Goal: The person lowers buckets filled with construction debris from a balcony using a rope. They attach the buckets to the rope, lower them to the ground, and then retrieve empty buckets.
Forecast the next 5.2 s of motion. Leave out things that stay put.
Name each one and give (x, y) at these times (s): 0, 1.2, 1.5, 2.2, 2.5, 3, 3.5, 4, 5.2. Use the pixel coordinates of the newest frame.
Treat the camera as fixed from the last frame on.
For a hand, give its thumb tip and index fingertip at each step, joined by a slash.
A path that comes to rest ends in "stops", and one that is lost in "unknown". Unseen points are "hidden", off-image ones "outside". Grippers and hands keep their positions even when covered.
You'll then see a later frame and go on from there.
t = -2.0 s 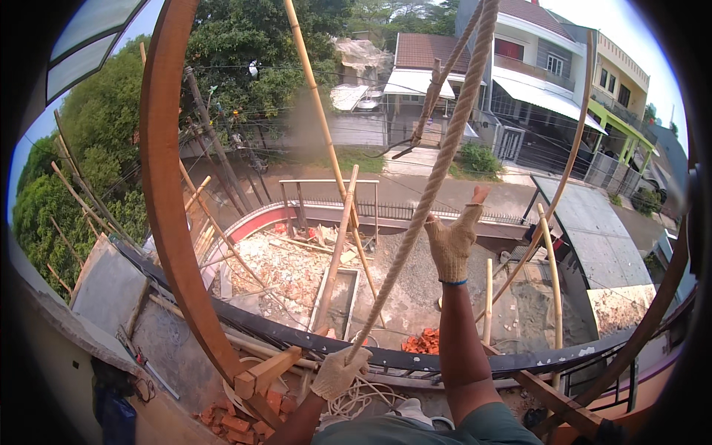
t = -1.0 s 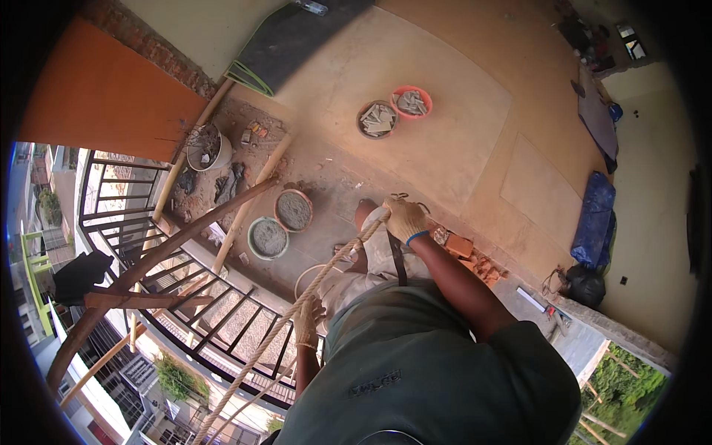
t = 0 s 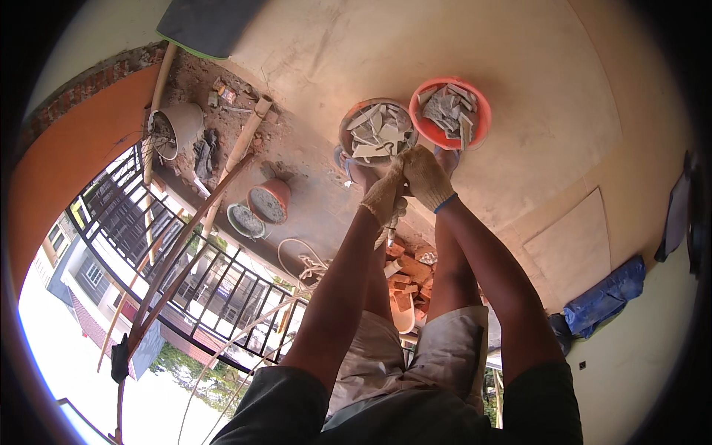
thick beige rope with metal hook: (392, 222) (395, 239) (387, 258) (423, 249) (426, 278) (318, 381) (210, 371) (212, 404) (260, 406)
dark brown bucket of broken tiles: (377, 132) (377, 132) (377, 132) (377, 132) (377, 132) (349, 185) (215, 338) (191, 366) (241, 288)
red bucket of broken tiles: (449, 113) (449, 113) (449, 113) (449, 113) (441, 117) (416, 176) (226, 382) (182, 387) (223, 309)
left hand: (400, 163)/(408, 181) (406, 183)/(411, 184) (351, 182)/(355, 186) (406, 237)/(419, 235) (434, 254)/(444, 275) (366, 434)/(370, 416) (234, 418)/(238, 426) (281, 366)/(285, 365) (247, 433)/(244, 427)
right hand: (407, 173)/(404, 163) (419, 161)/(436, 136) (392, 190)/(394, 188) (421, 170)/(415, 170) (420, 206)/(420, 177) (355, 274)/(385, 280) outside/(128, 444) (133, 435)/(130, 431) (213, 330)/(214, 327)

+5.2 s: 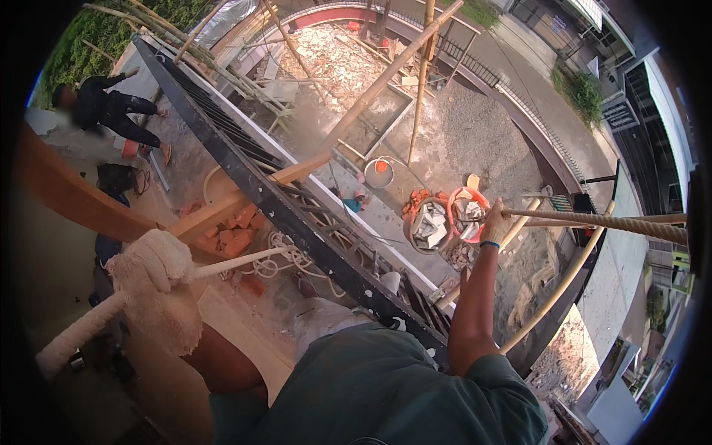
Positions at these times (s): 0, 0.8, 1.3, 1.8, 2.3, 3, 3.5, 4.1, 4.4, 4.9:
thick beige rope with metal hook: (228, 265) (339, 177) (454, 91) (389, 199) (453, 175) (408, 231) (339, 165) (226, 141) (400, 164) (365, 170)
dark brown bucket of broken tiles: (431, 225) (413, 229) hidden hidden hidden hidden hidden hidden hidden hidden
red bucket of broken tiles: (468, 214) (437, 208) hidden hidden hidden hidden hidden hidden hidden hidden
right hand: (499, 200)/(492, 206) (518, 181)/(511, 196) (535, 166)/(515, 185) (524, 157)/(523, 168) (502, 194)/(515, 191) (486, 223)/(478, 236) (467, 233)/(456, 245) (448, 240)/(439, 254) (406, 236)/(404, 238) (396, 235)/(395, 237)

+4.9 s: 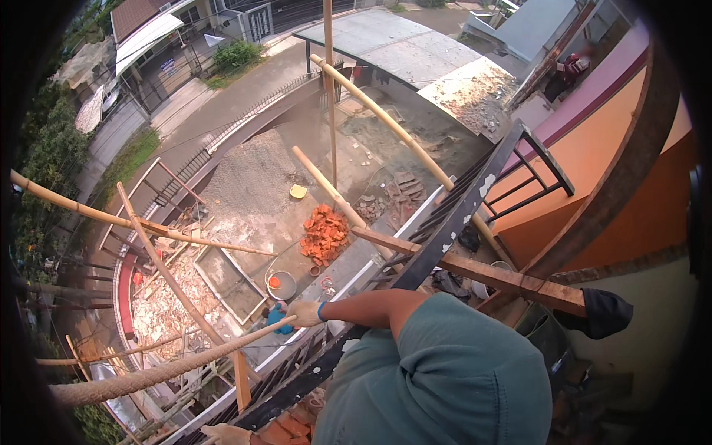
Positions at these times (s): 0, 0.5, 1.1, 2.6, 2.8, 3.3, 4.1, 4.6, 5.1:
thick beige rope with metal hook: (228, 347) (241, 347) (225, 291) (219, 336) (256, 404) outside (238, 398) outside outside
left hand: (210, 430)/(207, 432) (195, 436)/(215, 435) (207, 443)/outside (262, 418)/(272, 416) (294, 414)/(301, 416) (268, 421)/(287, 432) (281, 405)/(290, 408) (258, 436)/(275, 439) (237, 406)/(255, 409)
right hand: (288, 325)/(293, 324) (296, 331)/(298, 329) (277, 305)/(277, 306) (258, 214)/(270, 221) (226, 187)/(232, 200) (266, 226)/(269, 218) (255, 241)/(263, 238) (258, 247)/(268, 245) (252, 231)/(268, 235)

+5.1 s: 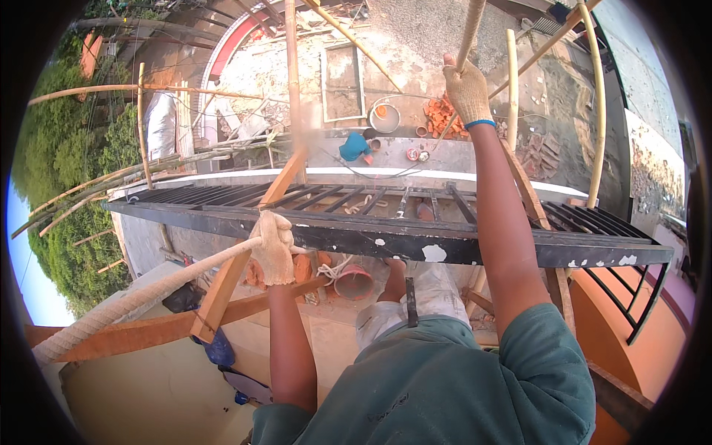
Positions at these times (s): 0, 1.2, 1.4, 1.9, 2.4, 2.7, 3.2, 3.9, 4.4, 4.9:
thick beige rope with metal hook: (217, 259) (390, 67) (383, 72) (395, 84) (476, 85) (478, 148) (500, 193) stops
left hand: (267, 212)/(284, 228) (267, 208)/(263, 199) (286, 196)/(288, 205) (286, 195)/(288, 207) (309, 193)/(305, 196) (319, 203)/(311, 205) (315, 208)/(307, 215) stops
right hand: (443, 57)/(452, 76) (397, 108)/(400, 112) (395, 118)/(410, 125) (397, 138)/(405, 141) (417, 140)/(428, 141) (449, 161)/(455, 159) (443, 188)/(450, 187) stops

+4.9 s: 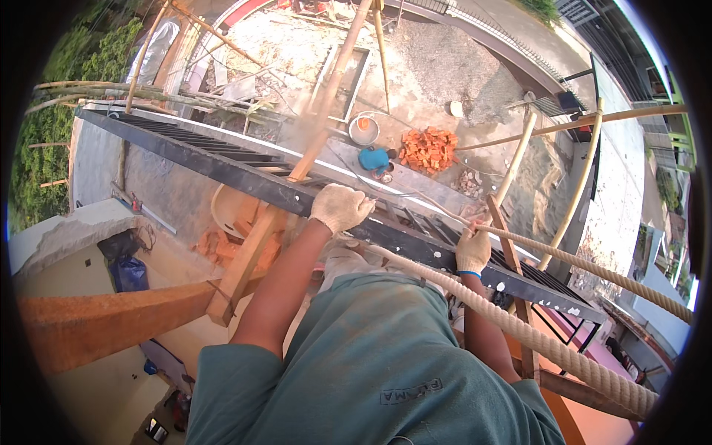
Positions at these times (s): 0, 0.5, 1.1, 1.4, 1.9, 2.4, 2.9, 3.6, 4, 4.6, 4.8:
thick beige rope with metal hook: (512, 237) (510, 230) (456, 220) (433, 206) (438, 197) (500, 223) (511, 230) (495, 344) (348, 303) (256, 304) (370, 317)
empty red bucket with wire handle: (317, 280) (317, 280) (317, 280) (317, 280) (316, 280) (346, 283) (342, 263) (353, 264) stops
left hand: (370, 203)/(355, 206) (377, 202)/(361, 205) (370, 192)/(363, 187) (327, 295)/(326, 294) (322, 294)/(315, 294) (331, 291)/(331, 293) (324, 268)/(322, 270) (437, 287)/(424, 307) (361, 269)/(359, 283) (364, 273)/(357, 271) (359, 273)/(360, 291)
right hand: (473, 223)/(475, 225) (479, 220)/(481, 222) (485, 212)/(494, 210) (496, 212)/(504, 208) (513, 220)/(509, 214) (478, 216)/(484, 212) (491, 216)/(489, 212) (452, 218)/(449, 210) (441, 286)/(431, 266) (404, 365)/(390, 313) (475, 251)/(473, 248)

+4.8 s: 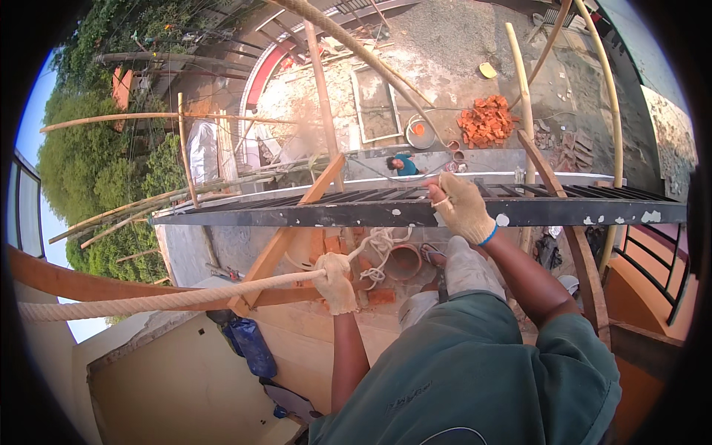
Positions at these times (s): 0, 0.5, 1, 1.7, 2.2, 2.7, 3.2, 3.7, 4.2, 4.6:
thick beige rope with metal hook: (289, 278) (263, 238) (270, 239) stops
left hand: (329, 254)/(338, 270) (321, 232)/(319, 223) (306, 240)/(310, 238) (304, 186)/(309, 195) (304, 183)/(307, 192) (305, 194)/(305, 197) (306, 197)/(303, 198) (303, 188)/(306, 197) (303, 185)/(307, 196) (173, 261)/(193, 185)
right hand: (431, 192)/(433, 190) (498, 167)/(503, 171) (498, 166)/(502, 169) (534, 183)/(539, 188) (525, 183)/(529, 186) (525, 191)/(530, 194) (523, 191)/(528, 193) (525, 187)/(530, 189) (531, 187)/(535, 191) (529, 182)/(534, 185)

